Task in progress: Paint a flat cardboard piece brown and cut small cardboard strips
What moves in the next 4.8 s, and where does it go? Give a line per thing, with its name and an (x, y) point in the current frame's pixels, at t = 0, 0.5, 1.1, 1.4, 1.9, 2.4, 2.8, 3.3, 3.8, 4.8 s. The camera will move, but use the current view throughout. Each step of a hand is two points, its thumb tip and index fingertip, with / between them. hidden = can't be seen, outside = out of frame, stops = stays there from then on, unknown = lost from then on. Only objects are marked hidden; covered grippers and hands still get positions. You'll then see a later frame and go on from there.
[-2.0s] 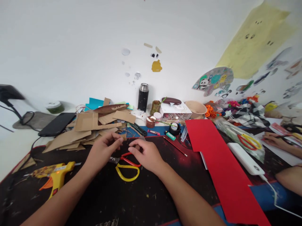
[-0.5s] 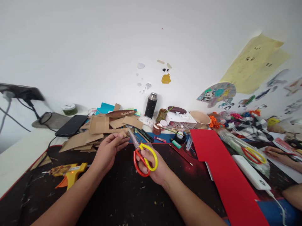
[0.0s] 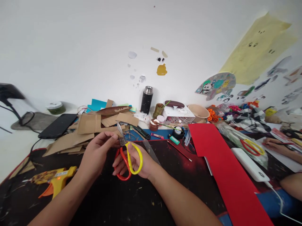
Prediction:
red and yellow scissors: (126, 151) (132, 154) (132, 157) stops
left hand: (119, 133)/(115, 136) (115, 131)/(112, 140) (120, 135)/(115, 143) (120, 135)/(115, 142) (122, 135)/(115, 143) (121, 136)/(115, 143) (122, 136)/(115, 143) (122, 136)/(116, 143) stops
right hand: (127, 139)/(117, 150) (131, 146)/(117, 148) (116, 156)/(121, 158) (114, 158)/(120, 159) (115, 158)/(120, 160) (115, 159)/(121, 160) (116, 158)/(121, 160) (117, 157)/(123, 161) (115, 157)/(124, 161) (121, 157)/(123, 161)

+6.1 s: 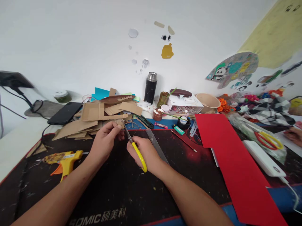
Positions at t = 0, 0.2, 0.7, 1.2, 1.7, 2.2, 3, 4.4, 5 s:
red and yellow scissors: (134, 146) (133, 145) (133, 146) (144, 135) (145, 134) (143, 135) (144, 134) (144, 136) (137, 141)
small cardboard strip: (120, 124) (121, 124) (121, 124) (127, 127) (136, 134) (133, 132) (133, 134) (132, 133) (118, 122)
left hand: (124, 125)/(119, 132) (125, 125)/(120, 132) (125, 126)/(119, 132) (130, 128)/(125, 136) (139, 137)/(136, 143) (135, 131)/(130, 138) (135, 133)/(130, 140) (135, 132)/(131, 140) (118, 121)/(116, 131)
right hand: (128, 145)/(131, 150) (128, 146)/(131, 150) (126, 147)/(130, 151) (134, 129)/(135, 134) (135, 128)/(138, 134) (133, 130)/(136, 135) (133, 129)/(137, 134) (133, 130)/(135, 134) (132, 136)/(122, 137)

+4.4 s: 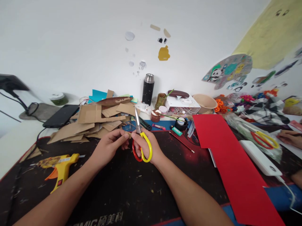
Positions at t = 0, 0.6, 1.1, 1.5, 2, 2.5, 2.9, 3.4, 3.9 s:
red and yellow scissors: (141, 137) (134, 143) (132, 146) stops
small cardboard strip: (129, 135) (115, 124) (115, 124) (116, 125) (117, 125) (118, 126) (118, 126) (116, 126) (115, 125)
left hand: (132, 134)/(128, 142) (115, 124)/(113, 133) (116, 126)/(113, 135) (118, 126)/(115, 136) (119, 127)/(116, 136) (119, 126)/(116, 136) (120, 127)/(117, 136) (119, 127)/(115, 136) (118, 127)/(115, 134)
right hand: (130, 132)/(133, 136) (128, 138)/(119, 139) (118, 143)/(121, 149) (115, 146)/(122, 151) (116, 146)/(122, 151) (116, 145)/(126, 152) (116, 145)/(128, 151) (119, 147)/(129, 152) (119, 147)/(130, 152)

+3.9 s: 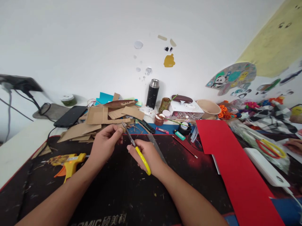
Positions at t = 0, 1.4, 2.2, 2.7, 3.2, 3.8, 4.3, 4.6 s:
red and yellow scissors: (137, 149) (145, 142) (145, 141) (141, 144) (137, 148) stops
small cardboard strip: (122, 127) (134, 136) (135, 138) (126, 130) (122, 127) (123, 128) stops
left hand: (125, 129)/(121, 136) (136, 135)/(131, 143) (137, 140)/(133, 145) (129, 130)/(123, 136) (124, 128)/(119, 133) (125, 130)/(120, 134) stops
right hand: (124, 148)/(134, 154) (131, 137)/(136, 141) (130, 138)/(134, 140) (129, 139)/(129, 143) (128, 149)/(123, 146) (123, 147)/(129, 153) (121, 149)/(131, 155) (121, 149)/(132, 155)

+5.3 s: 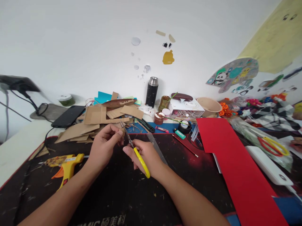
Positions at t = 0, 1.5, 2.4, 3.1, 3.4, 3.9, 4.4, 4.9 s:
red and yellow scissors: (135, 150) (135, 150) (135, 150) (139, 146) (141, 144) (140, 144) (138, 147) (136, 150)
left hand: (125, 130)/(119, 136) (125, 130)/(118, 135) (126, 131)/(120, 135) (128, 131)/(122, 136) (130, 131)/(124, 137) (128, 129)/(125, 130) (124, 128)/(119, 134) (127, 129)/(122, 135)
right hand: (120, 149)/(130, 155) (119, 151)/(126, 153) (122, 149)/(135, 154) (125, 142)/(133, 149) (127, 138)/(133, 146) (133, 140)/(127, 143) (123, 145)/(129, 150) (119, 148)/(131, 154)

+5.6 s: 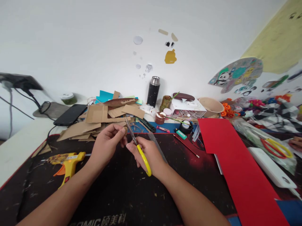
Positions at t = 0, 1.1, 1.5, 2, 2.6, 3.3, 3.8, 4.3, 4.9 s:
red and yellow scissors: (138, 147) (146, 140) (146, 140) (141, 144) (146, 140) (145, 141) (139, 147) (136, 149) (138, 149)
small cardboard strip: (126, 129) (135, 135) (135, 138) (127, 127) (128, 131) (134, 136) (126, 127) (123, 126) (123, 127)
left hand: (130, 128)/(124, 133) (137, 136)/(133, 141) (139, 140)/(136, 147) (129, 128)/(125, 138) (130, 130)/(126, 141) (136, 136)/(134, 139) (127, 126)/(125, 132) (125, 125)/(120, 131) (127, 127)/(120, 132)
right hand: (124, 145)/(131, 151) (131, 136)/(137, 139) (132, 135)/(137, 140) (127, 140)/(129, 144) (133, 134)/(135, 138) (130, 137)/(136, 140) (126, 144)/(128, 146) (121, 152)/(125, 147) (122, 151)/(127, 148)

